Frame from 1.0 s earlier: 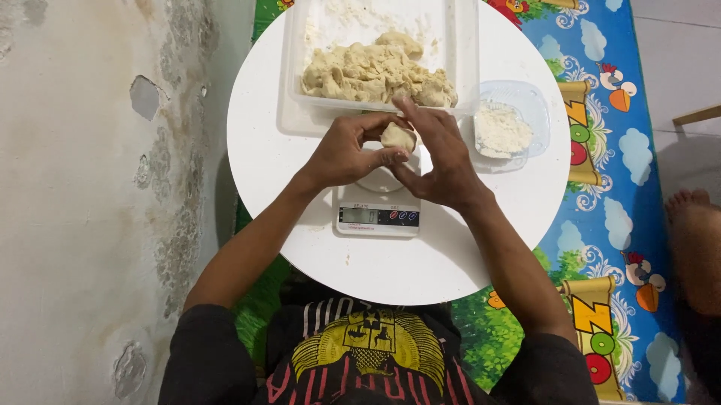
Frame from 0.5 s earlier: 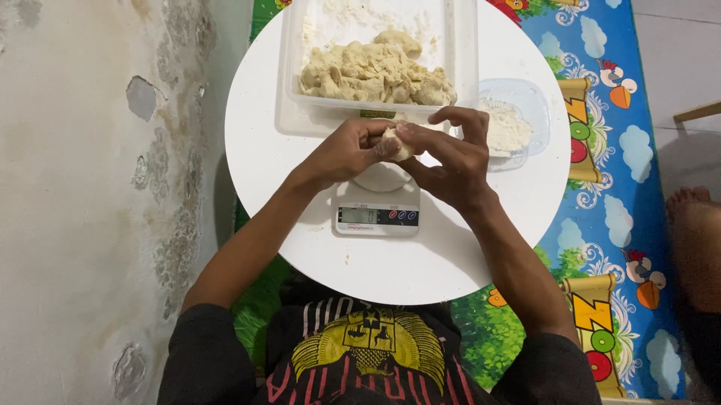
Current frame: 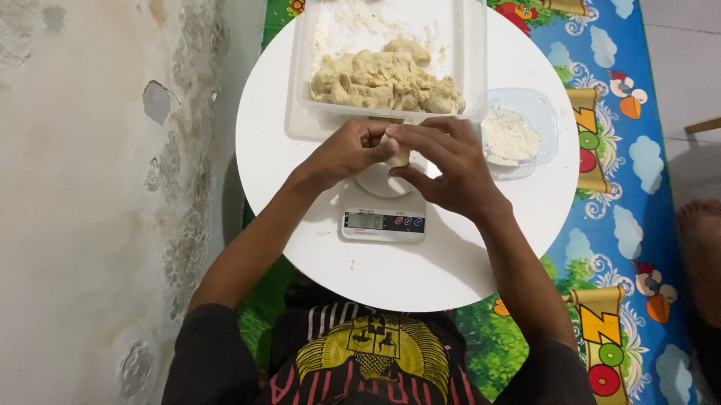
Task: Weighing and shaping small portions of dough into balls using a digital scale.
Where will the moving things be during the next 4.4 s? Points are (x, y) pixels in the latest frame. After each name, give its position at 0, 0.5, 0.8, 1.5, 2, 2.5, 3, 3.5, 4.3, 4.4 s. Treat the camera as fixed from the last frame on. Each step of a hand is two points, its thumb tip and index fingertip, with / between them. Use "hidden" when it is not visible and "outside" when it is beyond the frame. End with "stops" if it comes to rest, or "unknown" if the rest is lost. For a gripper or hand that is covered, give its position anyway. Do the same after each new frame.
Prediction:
small dough ball: (395, 150) (397, 129) (396, 104) outside outside outside stops
left hand: (404, 142)/(412, 146) (391, 129)/(398, 120) (399, 124)/(400, 104) (377, 62)/(375, 37) (382, 72)/(376, 46) (368, 59)/(372, 46) (292, 8)/outside (284, 14)/(300, 6) (340, 17)/(345, 26) (351, 18)/(349, 25)
right hand: (395, 167)/(392, 135) (393, 148)/(389, 111) (393, 129)/(385, 92) (412, 29)/outside (415, 6)/(420, 2) unknown

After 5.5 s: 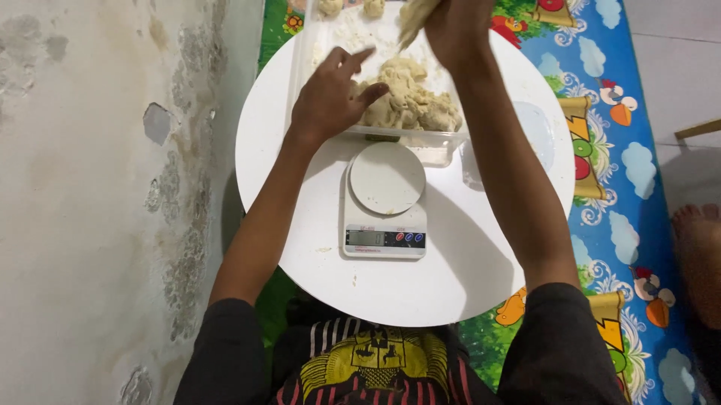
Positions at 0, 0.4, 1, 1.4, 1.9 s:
torn piece of dough: (388, 74) (399, 82) (407, 93) (418, 100) (447, 77)
left hand: (389, 88)/(373, 49) (384, 101)/(386, 60) (369, 100)/(384, 86) (378, 108)/(393, 101) (370, 93)/(383, 75)

